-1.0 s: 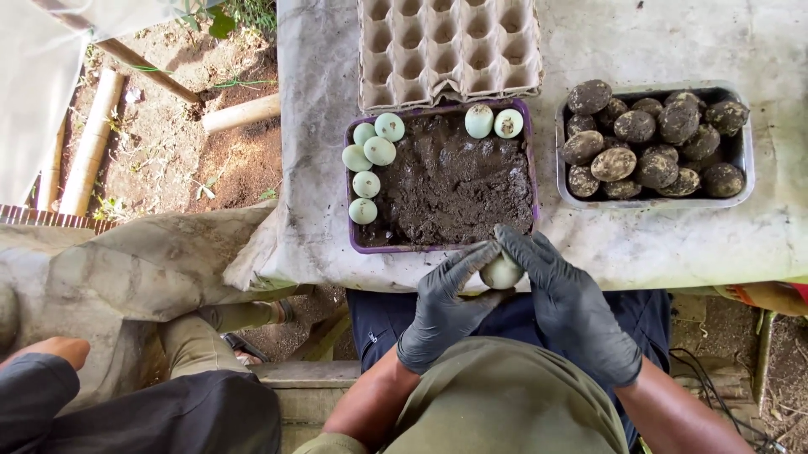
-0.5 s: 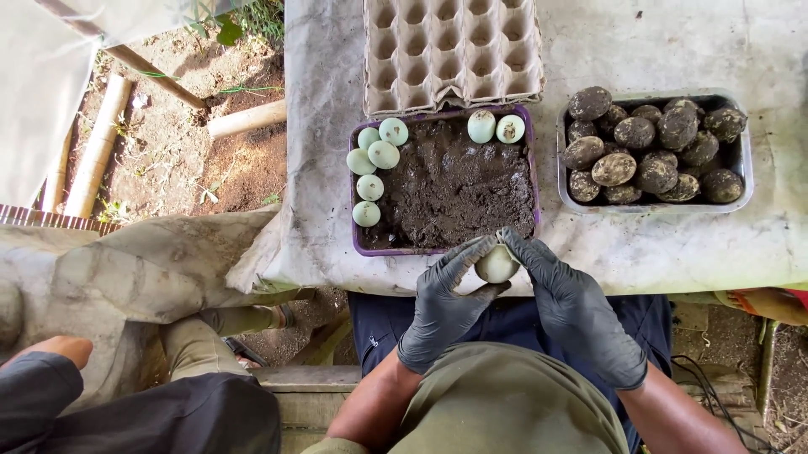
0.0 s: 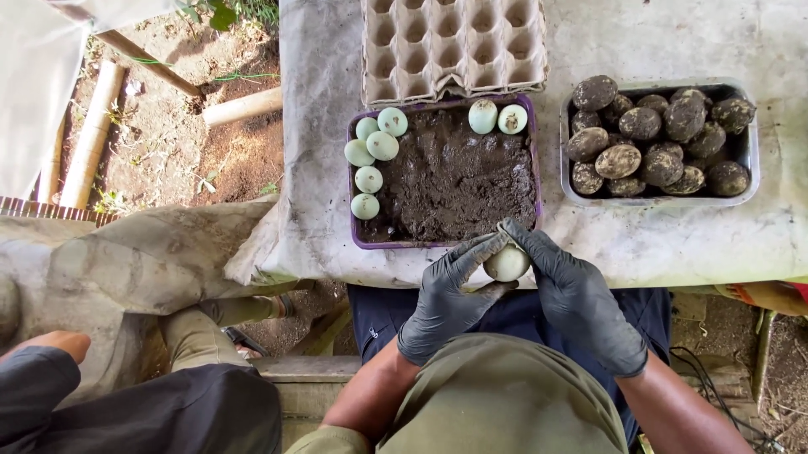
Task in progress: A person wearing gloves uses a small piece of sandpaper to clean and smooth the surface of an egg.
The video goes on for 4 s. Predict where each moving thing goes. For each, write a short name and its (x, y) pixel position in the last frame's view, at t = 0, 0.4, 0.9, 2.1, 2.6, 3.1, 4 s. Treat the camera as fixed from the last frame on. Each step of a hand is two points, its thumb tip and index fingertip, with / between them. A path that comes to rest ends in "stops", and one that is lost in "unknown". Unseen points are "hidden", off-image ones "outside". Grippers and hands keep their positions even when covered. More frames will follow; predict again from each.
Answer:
pale green egg: (506, 262) (492, 256) (503, 261) (500, 249) (495, 254) (494, 253) (475, 240)
small piece of sandpaper: (510, 240) (506, 248) (508, 239) (524, 236) (508, 254) (508, 257) hidden
left hand: (514, 277)/(500, 240) (508, 271)/(494, 237) (516, 277)/(498, 238) (509, 268)/(489, 226) (514, 271)/(498, 233) (506, 268)/(496, 235) (481, 257)/(472, 219)
right hand: (522, 266)/(509, 229) (529, 274)/(512, 237) (525, 265)/(503, 232) (534, 257)/(520, 225) (530, 268)/(500, 238) (531, 272)/(500, 246) (533, 268)/(515, 241)

